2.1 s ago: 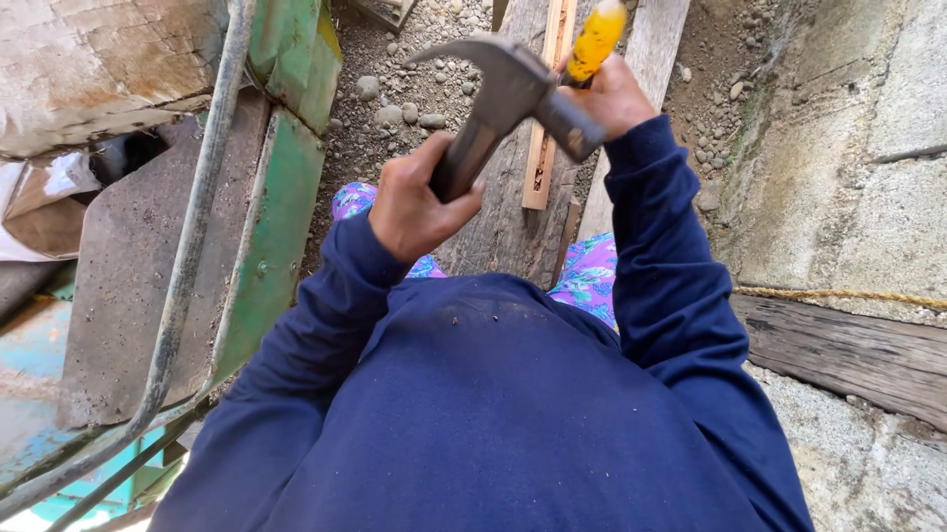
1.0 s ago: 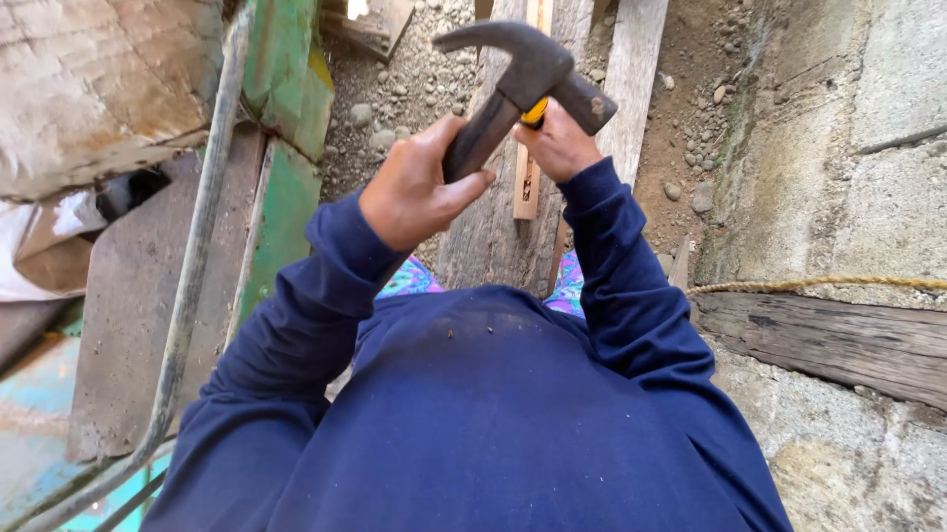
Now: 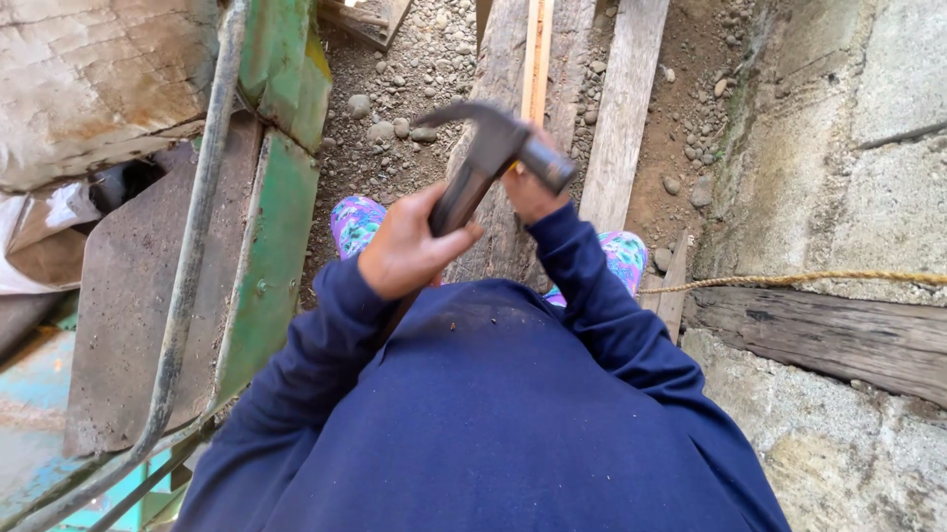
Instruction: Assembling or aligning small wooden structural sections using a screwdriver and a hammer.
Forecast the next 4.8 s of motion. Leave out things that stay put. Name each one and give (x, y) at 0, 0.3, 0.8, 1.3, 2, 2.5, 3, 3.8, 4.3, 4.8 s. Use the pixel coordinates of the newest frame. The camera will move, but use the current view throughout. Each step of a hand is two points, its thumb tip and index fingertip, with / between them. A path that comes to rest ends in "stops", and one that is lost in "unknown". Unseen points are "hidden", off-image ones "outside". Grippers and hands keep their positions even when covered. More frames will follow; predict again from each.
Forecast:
claw hammer: (481, 168) (412, 253) (440, 246) stops
yellow-handled screwdriver: (515, 170) (493, 202) (616, 121) (539, 83) (618, 141) (682, 224) (698, 267) (623, 209) (562, 114) (459, 152)
long grooved wooden strip: (537, 66) (537, 66) (537, 66) (526, 37) (546, 73) (558, 104) (508, 164) (470, 196) (432, 129) (457, 126)
left hand: (480, 233)/(463, 220) (424, 306)/(414, 299) (436, 282)/(428, 276) stops
right hand: (501, 150)/(504, 132) (477, 178)/(492, 181) (590, 99)/(599, 98) (531, 92)/(560, 71) (613, 156)/(629, 134) (676, 237)/(681, 202) (690, 278)/(690, 241) (621, 218)/(615, 189) (566, 132)/(557, 100) (466, 145)/(451, 130)

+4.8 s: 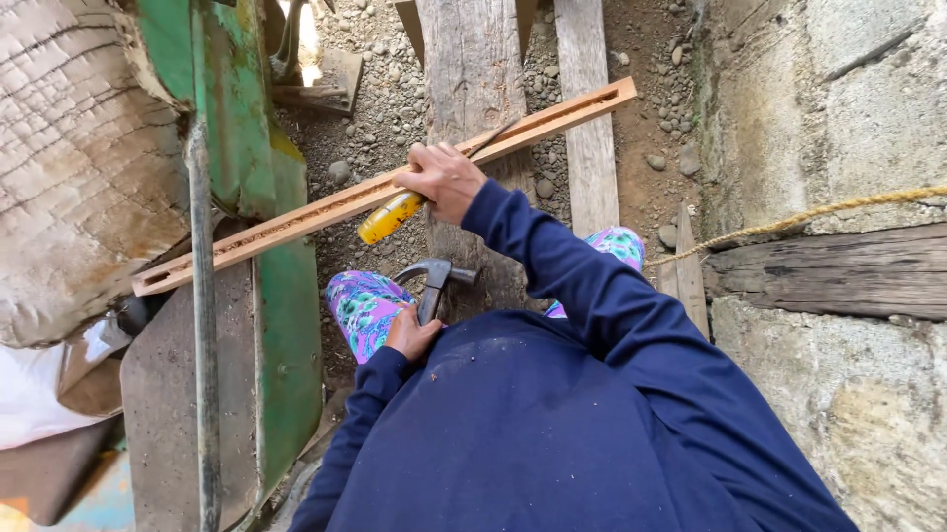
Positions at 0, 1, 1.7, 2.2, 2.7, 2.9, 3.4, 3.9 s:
claw hammer: (434, 291) (431, 296) (435, 299) (432, 309) (407, 319) (393, 343) (295, 354) (294, 320)
yellow-handled screwdriver: (414, 201) (398, 186) (383, 198) (397, 198) (409, 206) (397, 211) (358, 215) (377, 213)
long grooved wooden strip: (392, 186) (350, 201) (331, 202) (333, 139) (325, 196) (320, 203) (364, 202) (364, 202)
left hand: (437, 320)/(427, 315) (437, 325)/(425, 321) (440, 326)/(428, 324) (430, 335)/(415, 331) (409, 353)/(394, 341) (407, 374)/(393, 364) (339, 367)/(328, 365) (350, 337)/(339, 336)
right hand: (419, 193)/(400, 184) (409, 197)/(376, 177) (399, 204)/(369, 186) (408, 194)/(379, 178) (410, 215)/(393, 195) (404, 221)/(382, 202) (352, 229)/(341, 208) (370, 223)/(367, 205)

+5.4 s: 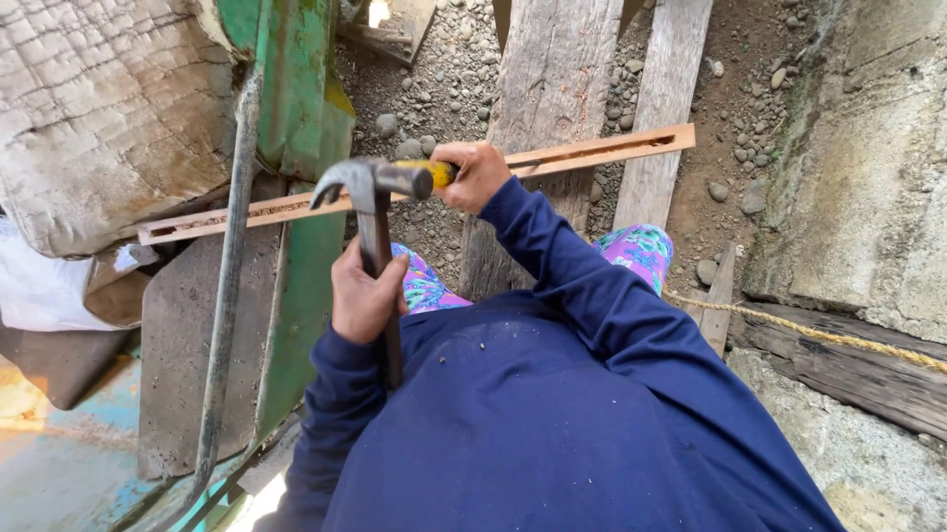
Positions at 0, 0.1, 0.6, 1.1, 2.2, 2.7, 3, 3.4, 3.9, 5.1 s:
claw hammer: (371, 219) (359, 226) (369, 222) (313, 222) (332, 265) (353, 261) (353, 262) (353, 260) (408, 196) (294, 232)
yellow-handled screwdriver: (444, 174) (441, 173) (438, 180) (438, 182) (669, 107) (649, 105) (642, 106) (574, 131) (519, 162) (476, 176)
left hand: (405, 256)/(392, 258) (393, 263)/(384, 267) (402, 256)/(392, 261) (358, 256)/(355, 259) (364, 285)/(359, 290) (385, 289)/(378, 294) (386, 290)/(379, 292) (389, 289)/(382, 287) (438, 246)/(423, 222) (358, 262)/(352, 256)
right hand: (429, 184)/(432, 170) (431, 187)/(435, 169) (428, 186)/(432, 172) (433, 190)/(436, 176) (642, 85)/(631, 100) (619, 84)/(607, 105) (612, 86)/(603, 106) (534, 123)/(539, 131) (482, 169)/(487, 150) (458, 186)/(472, 173)

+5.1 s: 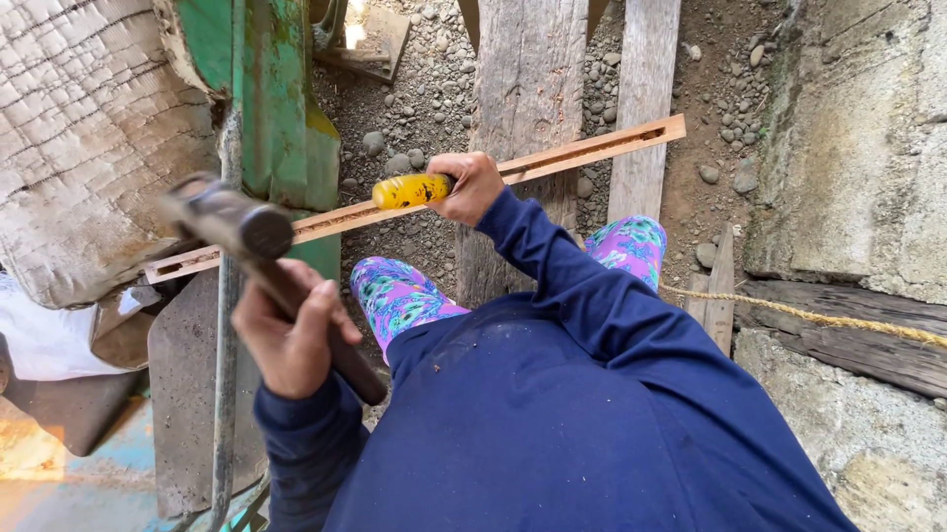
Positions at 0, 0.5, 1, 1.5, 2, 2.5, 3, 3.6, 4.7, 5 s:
claw hammer: (254, 263) (235, 262) (328, 243) (368, 246) (338, 254) (339, 255) (341, 256) (342, 256) (387, 218) (274, 249)
yellow-handled screwdriver: (441, 186) (439, 186) (438, 185) (435, 196) (432, 205) (604, 132) (655, 105) (619, 107) (500, 164) (491, 167)
left hand: (322, 285)/(316, 280) (304, 288)/(299, 283) (372, 280)/(364, 284) (404, 284)/(394, 289) (371, 278)/(368, 284) (369, 279)/(364, 283) (370, 278)/(364, 283) (370, 280)/(364, 285) (423, 254)/(415, 263) (356, 246)/(355, 249)
right hand: (425, 198)/(437, 184) (425, 197)/(437, 185) (427, 199)/(436, 185) (427, 199)/(433, 186) (434, 211)/(432, 195) (572, 119)/(568, 130) (632, 82)/(617, 107) (586, 89)/(584, 109) (467, 168)/(472, 161) (463, 173)/(475, 165)

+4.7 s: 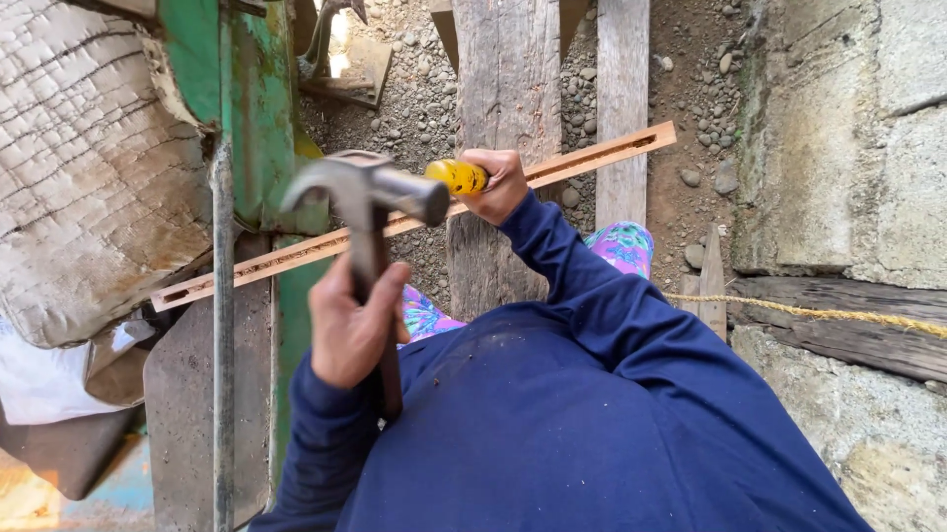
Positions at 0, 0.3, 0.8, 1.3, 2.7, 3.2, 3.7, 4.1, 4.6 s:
claw hammer: (365, 236) (255, 272) (274, 274) (310, 252) (331, 268) (344, 273) stops
yellow-handled screwdriver: (476, 179) (469, 182) (458, 186) (449, 190) (437, 215) (436, 220) (652, 104) (625, 108) (597, 117)
left hand: (402, 269)/(396, 278) (334, 264)/(334, 267) (328, 272)/(324, 285) (367, 280)/(358, 288) (367, 285)/(363, 296) stops
right hand: (446, 185)/(450, 178) (441, 190)/(452, 181) (437, 195)/(446, 181) (435, 198)/(443, 183) (437, 217)/(439, 206) (432, 225)/(436, 209) (632, 81)/(617, 106) (606, 87)/(593, 112) (571, 101)/(570, 121)

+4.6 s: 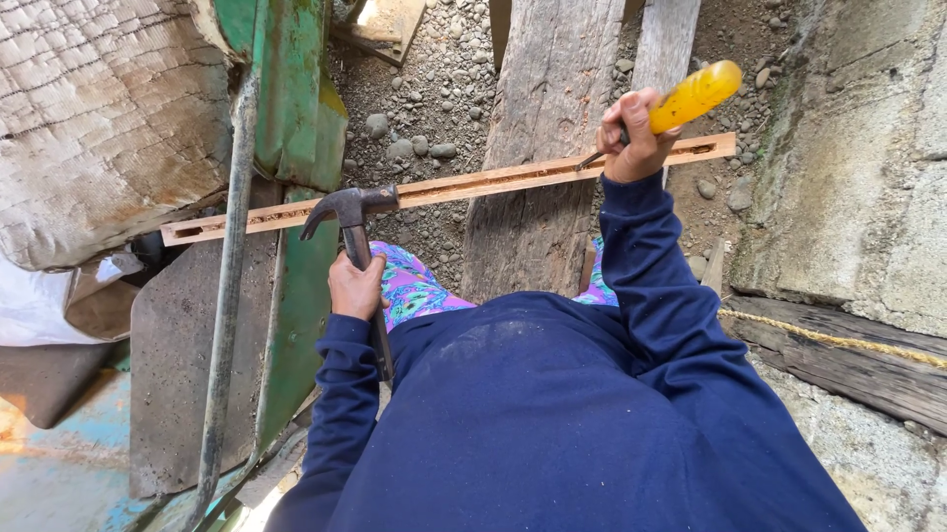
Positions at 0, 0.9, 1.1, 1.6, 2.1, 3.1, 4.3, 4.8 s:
claw hammer: (354, 233) (512, 193) (443, 198) (477, 193) (476, 190) (326, 209) (379, 220) (373, 215)
yellow-handled screwdriver: (657, 117) (540, 180) (551, 157) hidden hidden (512, 162) (478, 200) (693, 126)
left hand: (381, 254)/(373, 264) (532, 230)/(505, 199) (494, 261)/(476, 235) (508, 236)/(486, 219) (507, 230)/(491, 215) (397, 234)/(393, 245) (405, 239)/(396, 251) (399, 234)/(389, 246)
right hand: (634, 95)/(626, 115) (518, 154)/(525, 144) (514, 164)/(524, 153) (513, 164)/(520, 146) (505, 160)/(516, 150) (494, 167)/(507, 154) (474, 205)/(483, 188) (675, 98)/(671, 106)

